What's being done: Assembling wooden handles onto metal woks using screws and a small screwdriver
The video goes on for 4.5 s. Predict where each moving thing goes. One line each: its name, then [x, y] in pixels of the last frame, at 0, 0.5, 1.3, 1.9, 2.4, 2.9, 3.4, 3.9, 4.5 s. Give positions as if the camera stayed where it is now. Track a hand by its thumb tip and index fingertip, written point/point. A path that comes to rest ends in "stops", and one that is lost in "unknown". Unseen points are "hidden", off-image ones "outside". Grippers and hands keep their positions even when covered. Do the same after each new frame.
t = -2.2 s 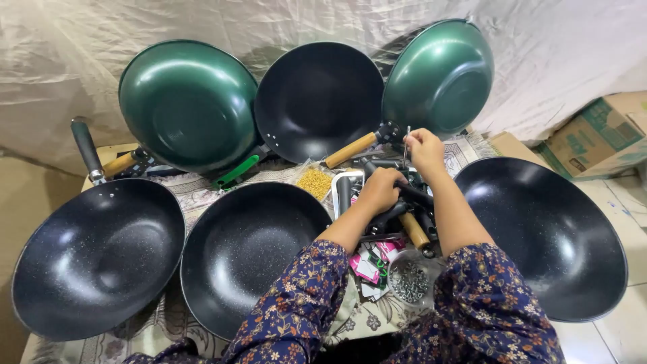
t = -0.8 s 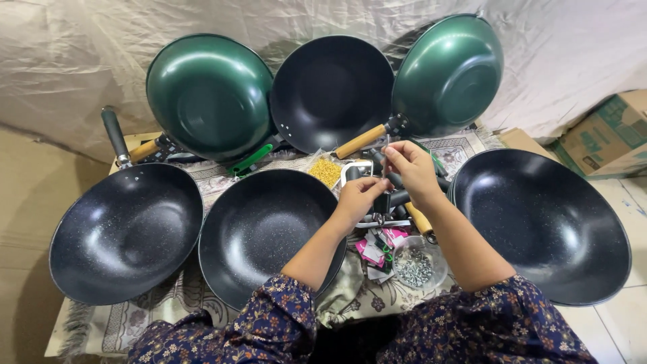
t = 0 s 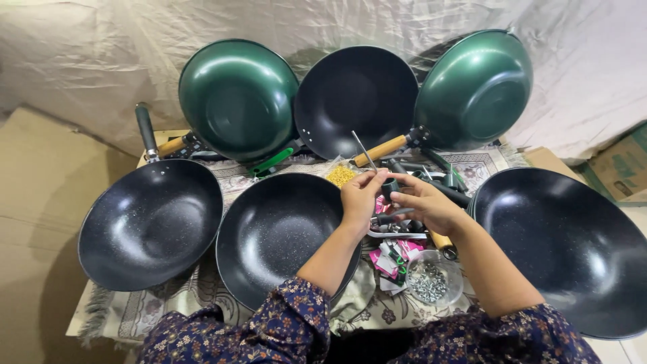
long metal eye bolt: [365, 153] [360, 158] [367, 174] [381, 178] [393, 182] [411, 182] [422, 180] [423, 170] [451, 176]
dark green handle end cap: [390, 189] [393, 187] [403, 189] [409, 192] [421, 184] [432, 175] [444, 167] [437, 158] [473, 159]
left hand: [385, 171]/[386, 170] [385, 170]/[383, 165] [388, 176]/[395, 177] [399, 180]/[398, 181] [398, 177]/[394, 179] [400, 182]/[399, 178] [408, 191]/[408, 195] [412, 181]/[414, 188] [409, 230]/[401, 208]
right hand: [389, 196]/[384, 175] [405, 185]/[396, 180] [407, 188]/[403, 178] [399, 196]/[396, 188] [405, 191]/[404, 190] [423, 182]/[422, 180] [431, 172]/[430, 176] [429, 159]/[421, 173] [450, 168]/[450, 175]

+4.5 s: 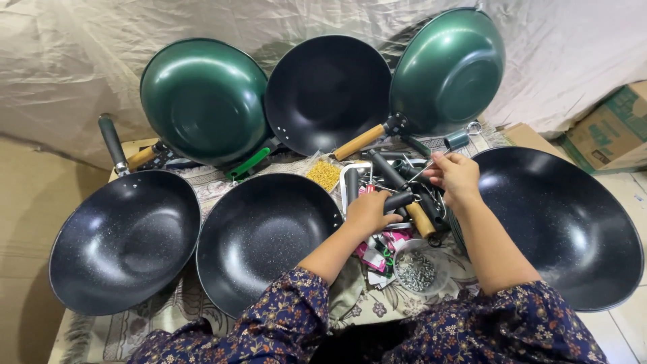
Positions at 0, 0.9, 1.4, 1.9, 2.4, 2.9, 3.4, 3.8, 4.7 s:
long metal eye bolt: [437, 160] [440, 151] [448, 142] [445, 147] [436, 141] [439, 158] stops
dark green handle end cap: [457, 141] [455, 136] [432, 150] [430, 154] [421, 151] [424, 167] [420, 169] stops
left hand: [400, 218]/[389, 197] [394, 201]/[388, 187] [395, 198]/[387, 184] [401, 187]/[386, 172] [412, 161]/[408, 156] [409, 162]/[410, 164] [400, 160]/[401, 161] [402, 161]/[403, 160] [416, 176]/[411, 168]
right hand: [435, 151]/[436, 159] [433, 150]/[433, 156] [409, 162]/[407, 154] [406, 168]/[399, 160] [409, 172]/[404, 172] [434, 173]/[438, 135] [430, 154]/[423, 152] [427, 154]/[422, 153] [418, 171]/[425, 166]

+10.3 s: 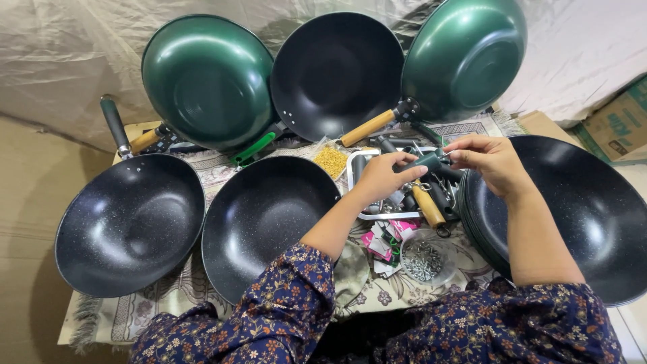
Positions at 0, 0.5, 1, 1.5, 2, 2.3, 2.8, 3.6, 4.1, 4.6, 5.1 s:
left hand: [424, 170]/[417, 161] [431, 184]/[418, 163] [427, 173]/[417, 160] stops
right hand: [451, 155]/[450, 146] [449, 154]/[449, 148] [445, 154]/[443, 148] [439, 144]/[444, 161] [443, 149]/[447, 150] [449, 158]/[447, 147] [445, 150]/[447, 140] [448, 149]/[449, 143] [456, 161]/[449, 146] [449, 151]/[447, 141] [456, 159]/[448, 145]

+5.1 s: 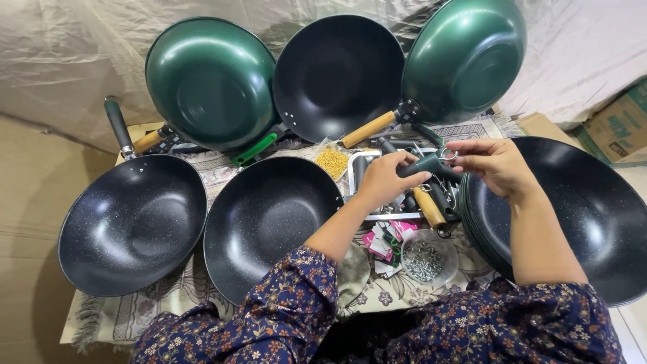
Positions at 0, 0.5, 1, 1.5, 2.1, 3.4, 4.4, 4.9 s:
right hand: [457, 161]/[449, 146] [449, 153]/[449, 141] [456, 162]/[452, 147] [444, 149]/[447, 137] [452, 157]/[448, 147] [450, 152]/[448, 149] [451, 156]/[450, 153] [451, 157]/[448, 151]

